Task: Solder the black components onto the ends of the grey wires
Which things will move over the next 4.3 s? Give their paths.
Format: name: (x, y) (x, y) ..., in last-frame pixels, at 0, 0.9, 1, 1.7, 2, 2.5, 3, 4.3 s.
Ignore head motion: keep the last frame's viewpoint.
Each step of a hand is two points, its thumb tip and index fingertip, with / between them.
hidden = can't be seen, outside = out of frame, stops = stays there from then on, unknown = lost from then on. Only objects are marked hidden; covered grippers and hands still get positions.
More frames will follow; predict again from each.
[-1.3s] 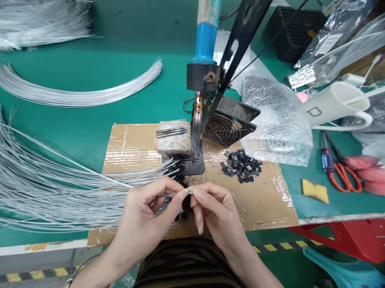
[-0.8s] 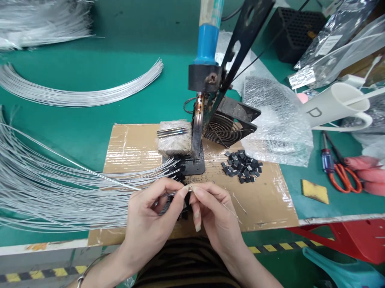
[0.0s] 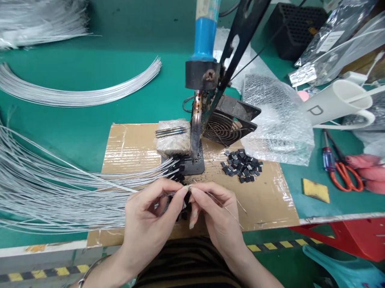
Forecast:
grey wire pair: (78, 170) (79, 170) (79, 170) (82, 172) (82, 173) (83, 172) (84, 171) (88, 172)
thin silver solder wire: (226, 209) (238, 201) (238, 201) (246, 198) (248, 198) (243, 197) (234, 209) (232, 205)
small black component: hidden hidden hidden hidden hidden (214, 190) (201, 195) (196, 191)
right hand: (194, 190)/(189, 192) (198, 191)/(194, 195) (197, 191)/(193, 194) (224, 163)/(227, 164) (227, 164)/(224, 166) (214, 184)/(211, 183) (203, 192)/(195, 187) (206, 185)/(196, 180)

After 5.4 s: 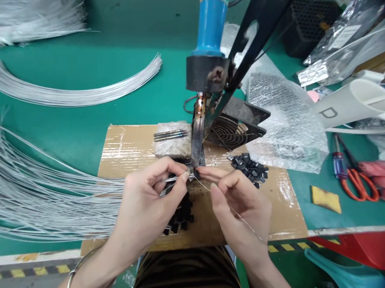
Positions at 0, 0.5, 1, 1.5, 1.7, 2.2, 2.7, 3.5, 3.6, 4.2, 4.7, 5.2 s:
grey wire pair: (75, 169) (74, 165) (75, 164) (71, 164) (70, 163) (72, 164) (72, 163) (67, 163) (68, 163) (65, 162) stops
right hand: (210, 186)/(218, 201) (211, 181)/(216, 195) (211, 181)/(217, 195) (211, 182)/(217, 197) (211, 182)/(217, 196) (210, 182)/(217, 196) (209, 182)/(214, 194) (209, 181)/(214, 195) stops

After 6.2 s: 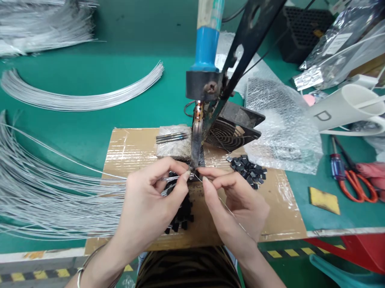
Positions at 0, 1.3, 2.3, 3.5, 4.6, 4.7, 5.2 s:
thin silver solder wire: (227, 208) (227, 208) (291, 208) hidden (225, 224) (220, 223) (233, 201)
grey wire pair: hidden hidden hidden (4, 117) (74, 196) (75, 196) (79, 194)
left hand: (186, 175)/(188, 181) (185, 177)/(187, 182) (144, 171)/(146, 168) (69, 119)/(67, 122) (145, 203)/(146, 206) (161, 208)/(165, 202) (184, 195)/(181, 205)
right hand: (204, 185)/(207, 192) (204, 186)/(206, 193) (266, 173)/(271, 183) unknown

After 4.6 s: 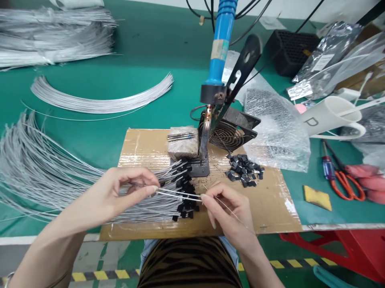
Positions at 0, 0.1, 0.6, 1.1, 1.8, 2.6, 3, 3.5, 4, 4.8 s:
thin silver solder wire: (227, 208) (223, 208) (234, 190) (224, 201) (229, 198) (237, 192) (231, 197) (230, 199) (230, 199) (238, 197)
grey wire pair: (105, 178) (106, 178) (110, 176) (112, 170) (110, 172) (109, 167) (110, 167) (110, 169) stops
left hand: (159, 190)/(158, 194) (173, 194)/(175, 191) (192, 184)/(189, 193) (193, 185)/(190, 193) (193, 187)/(189, 196) (191, 187)/(189, 195) (194, 184)/(193, 193) (191, 183)/(191, 188) (191, 184)/(192, 192) (192, 187)/(193, 196)
right hand: (202, 196)/(207, 208) (199, 195)/(204, 208) (224, 176)/(214, 185) (202, 185)/(192, 184) (201, 187)/(196, 190) (203, 183)/(199, 187) (204, 183)/(198, 183) (201, 185)/(197, 186) (200, 185)/(197, 184) (205, 185)/(204, 193)

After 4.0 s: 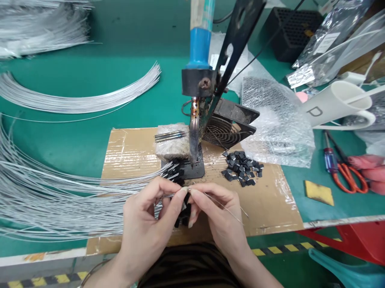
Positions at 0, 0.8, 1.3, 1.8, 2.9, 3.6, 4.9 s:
thin silver solder wire: (226, 208) (234, 205) (235, 206) (235, 206) (235, 207) (235, 209) (259, 204)
left hand: (181, 191)/(183, 200) (184, 195)/(184, 205) (185, 193)/(184, 200) (185, 193)/(185, 203) (185, 195)/(186, 204) (186, 194)/(186, 202) (181, 189)/(181, 191)
right hand: (192, 192)/(189, 191) (197, 193)/(196, 202) (197, 191)/(193, 197) (198, 192)/(195, 199) (198, 193)/(195, 198) (199, 193)/(195, 198) (230, 179)/(233, 177)

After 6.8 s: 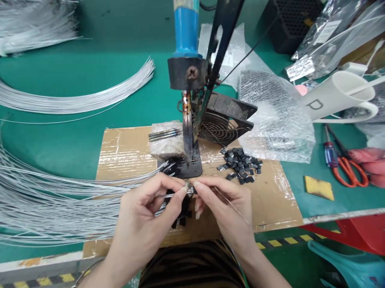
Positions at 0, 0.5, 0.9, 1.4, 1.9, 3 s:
thin silver solder wire: (231, 204) (231, 204) (216, 182) (228, 206) (228, 200) (228, 198)
grey wire pair: (77, 186) (78, 185) (78, 182) (80, 177) (81, 171) (78, 171)
small black component: (192, 190) (191, 189) (192, 184) (193, 175) (191, 168) (190, 167)
left hand: (184, 191)/(187, 199) (185, 190)/(189, 198) (182, 185)/(184, 192) (184, 176)/(185, 184) (184, 170)/(184, 176) (181, 167)/(182, 173)
right hand: (194, 184)/(190, 183) (193, 185)/(190, 183) (219, 184)/(204, 164) (212, 185)/(213, 198) (203, 178)/(210, 190) (202, 176)/(209, 186)

